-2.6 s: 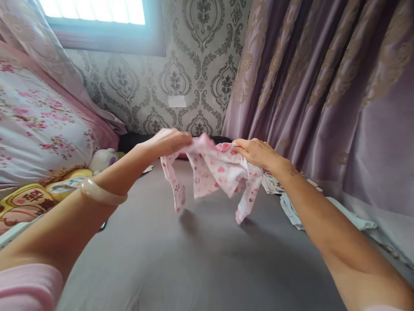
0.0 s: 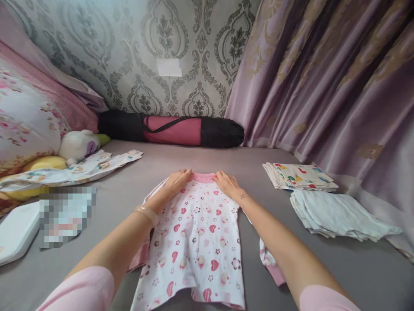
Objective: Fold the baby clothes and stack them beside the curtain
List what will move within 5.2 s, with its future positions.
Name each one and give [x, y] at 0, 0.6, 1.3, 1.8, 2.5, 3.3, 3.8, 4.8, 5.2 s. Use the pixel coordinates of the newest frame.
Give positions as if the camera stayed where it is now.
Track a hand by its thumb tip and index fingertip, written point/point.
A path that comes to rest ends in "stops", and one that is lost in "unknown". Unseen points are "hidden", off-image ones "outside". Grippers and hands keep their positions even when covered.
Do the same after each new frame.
pink heart-print baby shirt: [196, 233] [198, 211] [204, 209] [210, 212] [194, 196] [192, 196] [189, 194] [197, 205] [201, 208]
left hand: [191, 176]/[190, 178] [194, 164]/[193, 166] [200, 166]/[200, 167] [226, 177]/[231, 175] [233, 182]/[236, 179] [236, 185]/[237, 181] [236, 187]/[237, 179] [236, 250]/[233, 255] [254, 245]/[251, 248]
right hand: [214, 178]/[216, 179] [214, 166]/[215, 167] [260, 219]/[268, 225] [284, 197]/[288, 194] [285, 182]/[279, 181] [238, 172]/[234, 170] [264, 194]/[266, 186] [232, 196]/[233, 196] [234, 193]/[235, 191]

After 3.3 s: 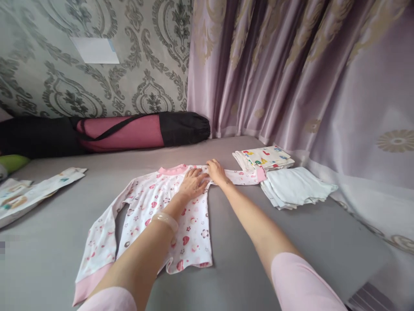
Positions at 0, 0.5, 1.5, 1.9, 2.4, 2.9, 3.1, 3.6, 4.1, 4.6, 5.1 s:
pink heart-print baby shirt: [162, 206] [158, 204] [164, 217] [170, 218] [172, 221] [169, 223] [164, 226] [163, 225] [183, 209] [185, 209] [168, 221]
left hand: [208, 181]/[209, 176] [209, 183]/[209, 174] [212, 255]/[210, 261] [229, 242]/[227, 245] [135, 297]/[131, 267] outside/[121, 301] [92, 276]/[94, 267] [76, 264]/[77, 272] unknown
right hand: [209, 167]/[205, 165] [236, 183]/[238, 174] [205, 195]/[207, 194] [206, 191]/[207, 188] [217, 227]/[217, 211] [223, 234]/[218, 228] [207, 225]/[211, 237] [139, 191]/[133, 188] [123, 194]/[132, 181] [122, 196]/[129, 182] [167, 179]/[165, 172]

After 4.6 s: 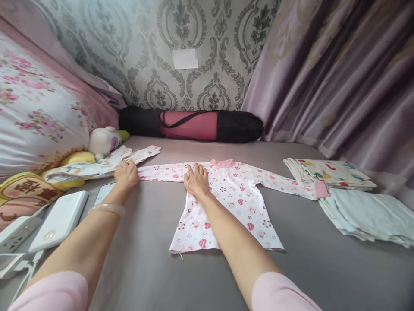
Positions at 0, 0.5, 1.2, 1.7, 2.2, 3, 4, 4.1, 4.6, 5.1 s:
pink heart-print baby shirt: [230, 200] [216, 206] [219, 200] [222, 204] [221, 200] [225, 203] [225, 208] stops
left hand: [132, 169]/[132, 165] [200, 171]/[206, 169] [210, 174]/[208, 165] [185, 206]/[180, 206] [186, 224]/[180, 230] [179, 229]/[171, 236] [181, 231]/[170, 237] [181, 232]/[169, 237] [213, 200]/[213, 193] [198, 171]/[195, 166]
right hand: [186, 174]/[189, 165] [220, 170]/[217, 164] [228, 174]/[230, 165] [236, 230]/[228, 209] [220, 220]/[220, 231] [186, 193]/[189, 180] [250, 253]/[236, 227] [257, 270]/[241, 237] [241, 202]/[233, 193] [242, 173]/[243, 166]

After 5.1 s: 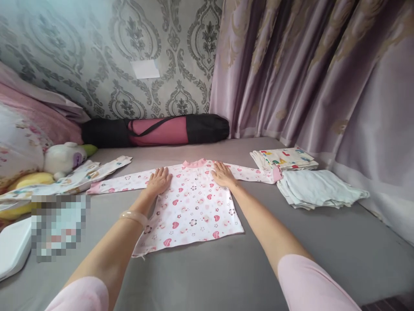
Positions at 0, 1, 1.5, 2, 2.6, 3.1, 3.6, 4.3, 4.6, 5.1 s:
pink heart-print baby shirt: [192, 204] [192, 204] [192, 204] [206, 200] [219, 195] [218, 196] [214, 195] [182, 200] [189, 204] [190, 203]
left hand: [171, 174]/[168, 169] [129, 178]/[119, 179] [127, 178]/[117, 179] [199, 164]/[201, 160] [225, 174]/[223, 166] [230, 175]/[224, 164] [227, 173]/[223, 163] [173, 164]/[178, 166] [165, 162]/[176, 167] [175, 172]/[168, 166]
right hand: [212, 169]/[214, 163] [229, 172]/[231, 165] [230, 170]/[231, 164] [271, 165]/[274, 165] [280, 147]/[281, 151] [257, 136]/[258, 140] [241, 143]/[242, 141] [197, 147]/[198, 144] [177, 167]/[176, 166] [205, 168]/[209, 161]

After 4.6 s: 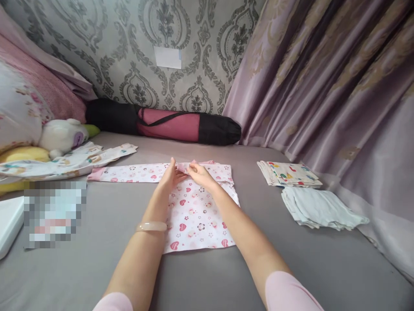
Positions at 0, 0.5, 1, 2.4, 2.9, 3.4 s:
left hand: [176, 159]/[185, 165] [183, 170]/[176, 163] [195, 173]/[196, 163] [196, 176]/[193, 170] [197, 174]/[193, 166] [194, 173]/[183, 166]
right hand: [188, 166]/[186, 164] [214, 171]/[218, 164] [202, 175]/[208, 167] [233, 186]/[230, 177] [208, 173]/[212, 164] [217, 174]/[220, 166]

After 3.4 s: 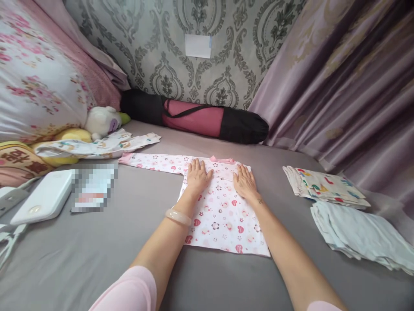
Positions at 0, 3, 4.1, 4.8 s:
pink heart-print baby shirt: [221, 204] [204, 206] [212, 205] [216, 203]
left hand: [212, 170]/[202, 161] [132, 145]/[131, 145] unknown
right hand: [236, 175]/[240, 167] [185, 167]/[192, 159] [236, 160]/[220, 161] [247, 168]/[247, 156]

